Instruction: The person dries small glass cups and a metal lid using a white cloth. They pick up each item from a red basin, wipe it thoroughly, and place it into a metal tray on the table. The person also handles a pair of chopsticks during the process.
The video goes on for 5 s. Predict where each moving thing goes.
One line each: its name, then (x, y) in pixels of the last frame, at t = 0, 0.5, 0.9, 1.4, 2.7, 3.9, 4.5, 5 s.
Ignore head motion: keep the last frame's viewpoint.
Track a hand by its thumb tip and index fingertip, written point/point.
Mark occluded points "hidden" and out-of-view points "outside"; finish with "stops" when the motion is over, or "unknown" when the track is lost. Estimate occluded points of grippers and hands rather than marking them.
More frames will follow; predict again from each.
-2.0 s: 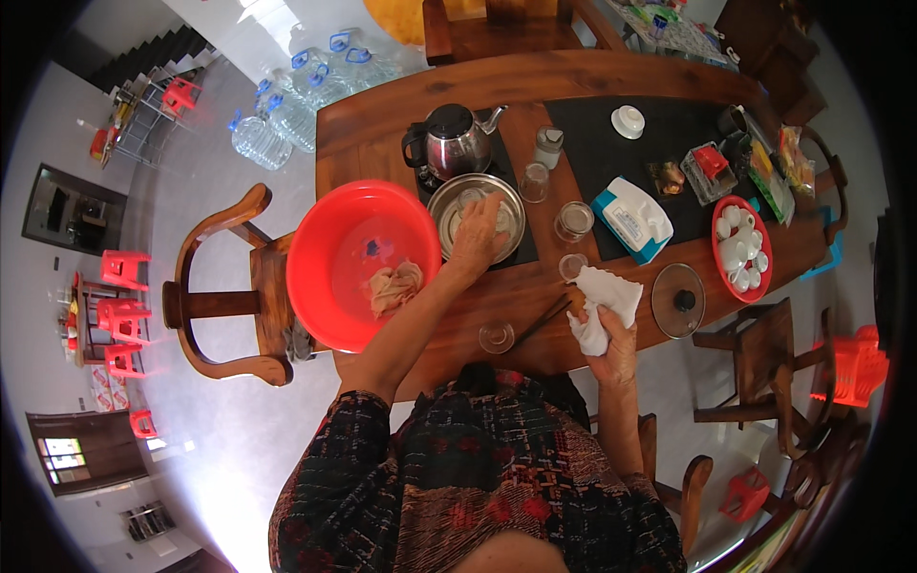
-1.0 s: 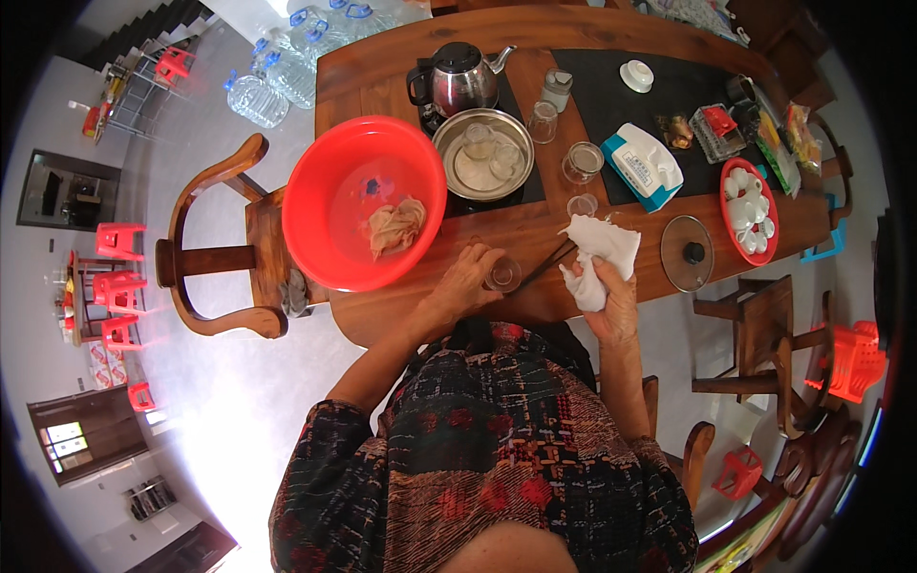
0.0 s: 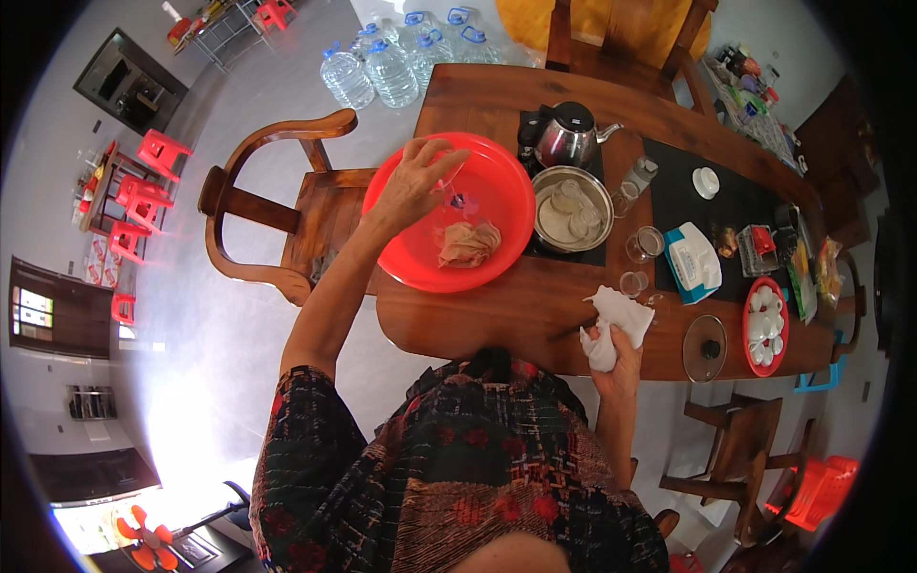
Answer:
white cloth: (615, 324) (594, 287) (506, 228) (514, 228) (528, 253) (510, 241) (524, 230) (498, 260)
small clear glass cup: (446, 175) (433, 172) (470, 223) (490, 240) (498, 243) (486, 222) (494, 251) (489, 252)
left hand: (441, 186)/(467, 156) (437, 187)/(434, 160) (456, 209)/(487, 195) (489, 237)/(491, 214) (497, 245)/(499, 225) (493, 215)/(486, 196) (494, 216)/(521, 238) (487, 230)/(499, 231)
right hand: (612, 327)/(618, 304) (626, 282)/(600, 259) (512, 241)/(516, 212) (521, 219)/(509, 210) (520, 258)/(524, 242) (520, 241)/(506, 224) (519, 237)/(525, 225) (504, 274)/(501, 250)

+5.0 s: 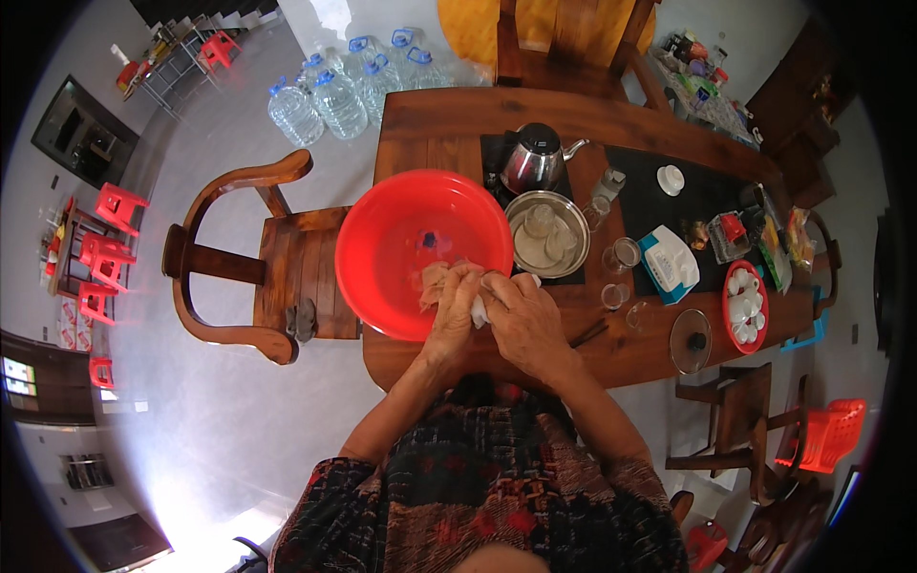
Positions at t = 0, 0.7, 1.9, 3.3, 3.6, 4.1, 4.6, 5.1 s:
white cloth: (487, 304) (489, 296) (492, 298) (485, 315) (499, 299) (522, 257) (499, 302) (474, 300)
small clear glass cup: (477, 298) (471, 292) (470, 280) (478, 278) (472, 302) (479, 301) stops
left hand: (470, 273)/(481, 271) (470, 281)/(474, 272) (472, 279)/(485, 283) (467, 278)/(489, 262) (478, 292)/(489, 267) (470, 285)/(486, 266) (473, 284)/(482, 266) (509, 326)/(487, 268)
right hand: (494, 316)/(488, 293) (492, 316)/(482, 295) (495, 312)/(496, 299) (498, 289)/(478, 293) (512, 268)/(493, 265) (533, 244)/(525, 226) (508, 313)/(506, 283) (488, 314)/(483, 289)

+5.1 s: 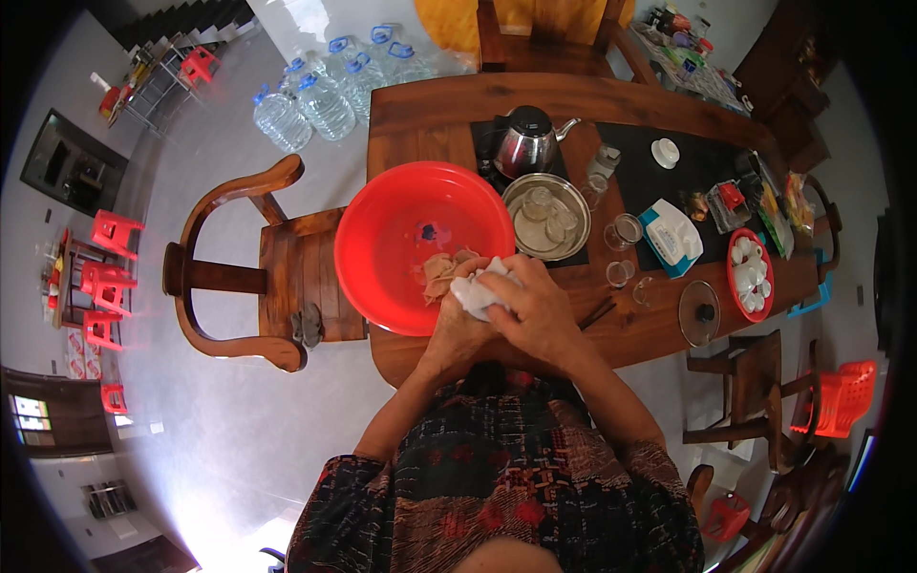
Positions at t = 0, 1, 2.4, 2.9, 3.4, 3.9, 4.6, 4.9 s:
white cloth: (479, 289) (499, 302) (532, 290) (563, 318) (626, 321) (652, 313) (686, 328) (695, 336)
small clear glass cup: (485, 283) (488, 297) (502, 282) (523, 258) (517, 222) (517, 228) hidden hidden
left hand: (516, 313)/(489, 255) (509, 306)/(503, 282) (500, 287)/(497, 257) (534, 250)/(522, 234) (525, 236)/(525, 210) (515, 237)/(517, 219) (638, 303)/(657, 269) (635, 314)/(650, 285)
right hand: (494, 302)/(487, 276) (506, 313)/(503, 298) (543, 279)/(523, 273) (573, 320)/(556, 308) (633, 321)/(622, 311) (658, 316)/(649, 300) (693, 331)/(687, 316) (700, 340)/(695, 324)

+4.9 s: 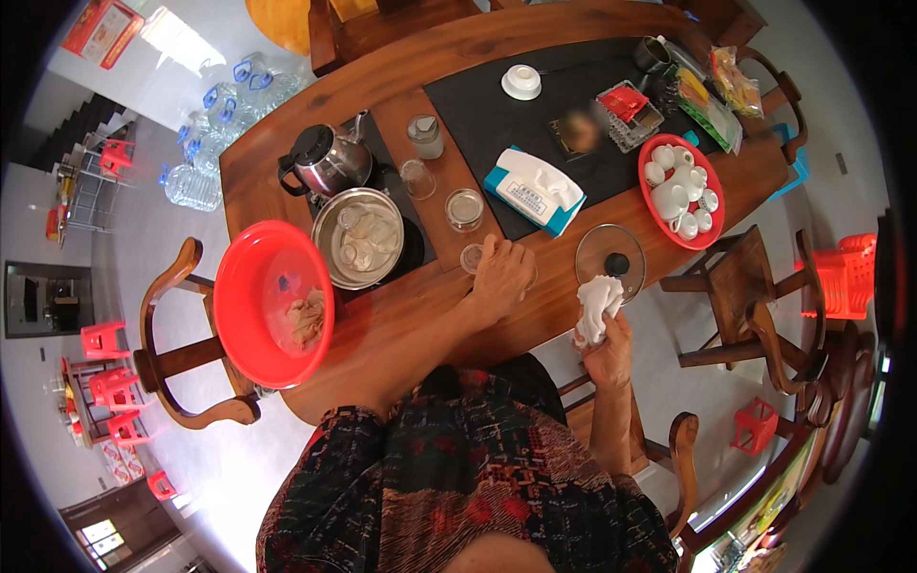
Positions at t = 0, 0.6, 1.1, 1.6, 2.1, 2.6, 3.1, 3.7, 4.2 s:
white cloth: (598, 308) (429, 279) (340, 283) (334, 323) (354, 337) (354, 331) (260, 321) (278, 330) (296, 318)
small clear glass cup: (521, 275) (399, 290) (306, 312) (262, 320) (205, 286) (216, 288) (260, 323) (269, 314) (276, 340)
left hand: (520, 294)/(529, 256) (439, 297)/(408, 247) (336, 318)/(289, 287) (276, 317)/(238, 298) (217, 299)/(219, 278) (228, 290)/(205, 261) (249, 322)/(265, 290) (247, 324)/(275, 288) (248, 338)/(275, 303)
right hand: (604, 313)/(597, 291) (433, 290)/(433, 257) (346, 281)/(331, 261) (332, 315)/(321, 301) (354, 334)/(343, 316) (356, 328)/(346, 307) (266, 330)/(250, 298) (286, 339)/(271, 300) (291, 320)/(289, 298)

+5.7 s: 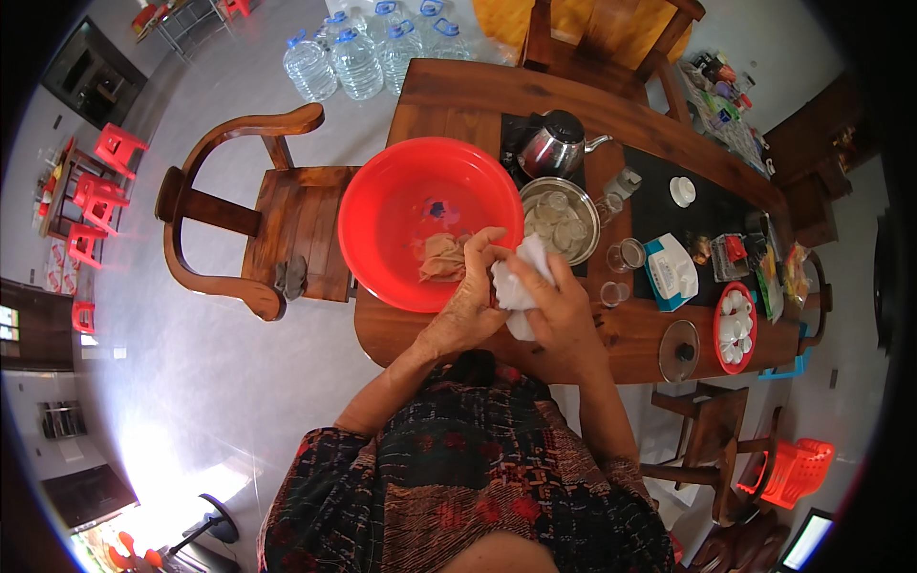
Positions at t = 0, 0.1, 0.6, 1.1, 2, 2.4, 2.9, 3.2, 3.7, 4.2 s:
white cloth: (523, 282) (525, 284) (560, 272) (505, 273) (500, 277) (518, 274) (539, 271) (534, 266) (522, 265) (551, 249)
small clear glass cup: (496, 272) (497, 275) (494, 275) hidden hidden hidden (510, 283) (520, 291) (514, 277) (507, 263)
left hand: (507, 301)/(502, 229) (503, 302)/(500, 230) (486, 255)/(498, 251) (486, 253)/(507, 248) (488, 255)/(504, 252) (501, 262)/(525, 260) (513, 279)/(510, 274) (512, 283)/(518, 287) (504, 269)/(514, 277) (489, 253)/(504, 253)
right hand: (527, 298)/(513, 261) (539, 300)/(523, 254) (569, 266)/(567, 228) (495, 298)/(507, 254) (471, 317)/(486, 277) (505, 298)/(507, 256) (542, 246)/(525, 252) (537, 247)/(519, 253) (516, 267)/(525, 238) (547, 254)/(551, 235)

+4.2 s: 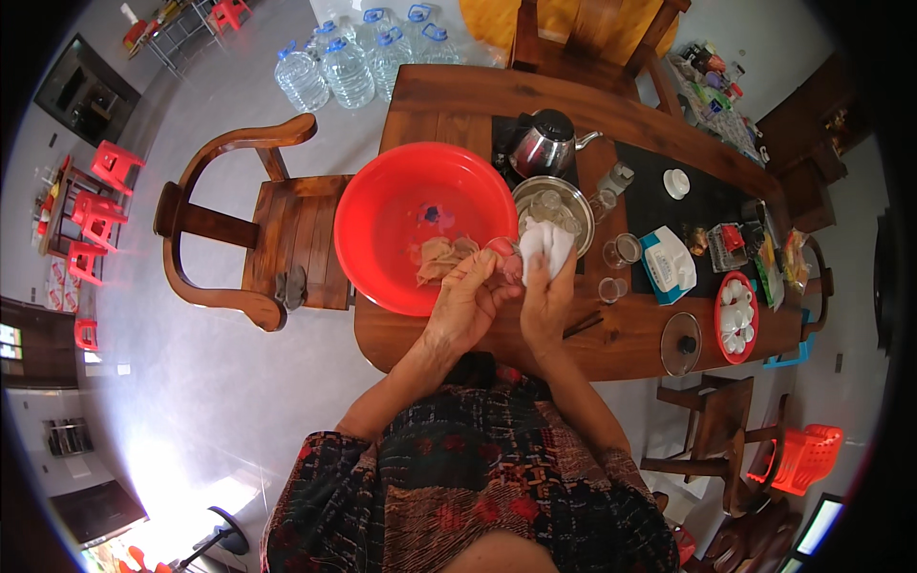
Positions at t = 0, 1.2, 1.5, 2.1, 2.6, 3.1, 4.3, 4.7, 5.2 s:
white cloth: (545, 248) (526, 257) (539, 254) (530, 245) (526, 263) (526, 277) (515, 298) (505, 290) (506, 303)
small clear glass cup: (502, 264) (518, 295) (500, 252) (503, 270) (499, 265) (499, 284) (502, 272) (497, 272) (490, 273)
left hand: (483, 255)/(497, 253) (504, 280)/(520, 284) (475, 250)/(492, 251) (493, 252)/(509, 248) (494, 261)/(492, 261) (491, 260)/(502, 246) (507, 260)/(507, 262) (498, 255)/(502, 272) (476, 254)/(493, 258)
right hand: (540, 253)/(543, 233) (522, 261)/(522, 241) (536, 251)/(535, 230) (527, 243)/(535, 224) (526, 258)/(518, 247) (523, 276)/(521, 254) (508, 286)/(499, 277) (504, 288)/(510, 264) (499, 291)/(488, 298)

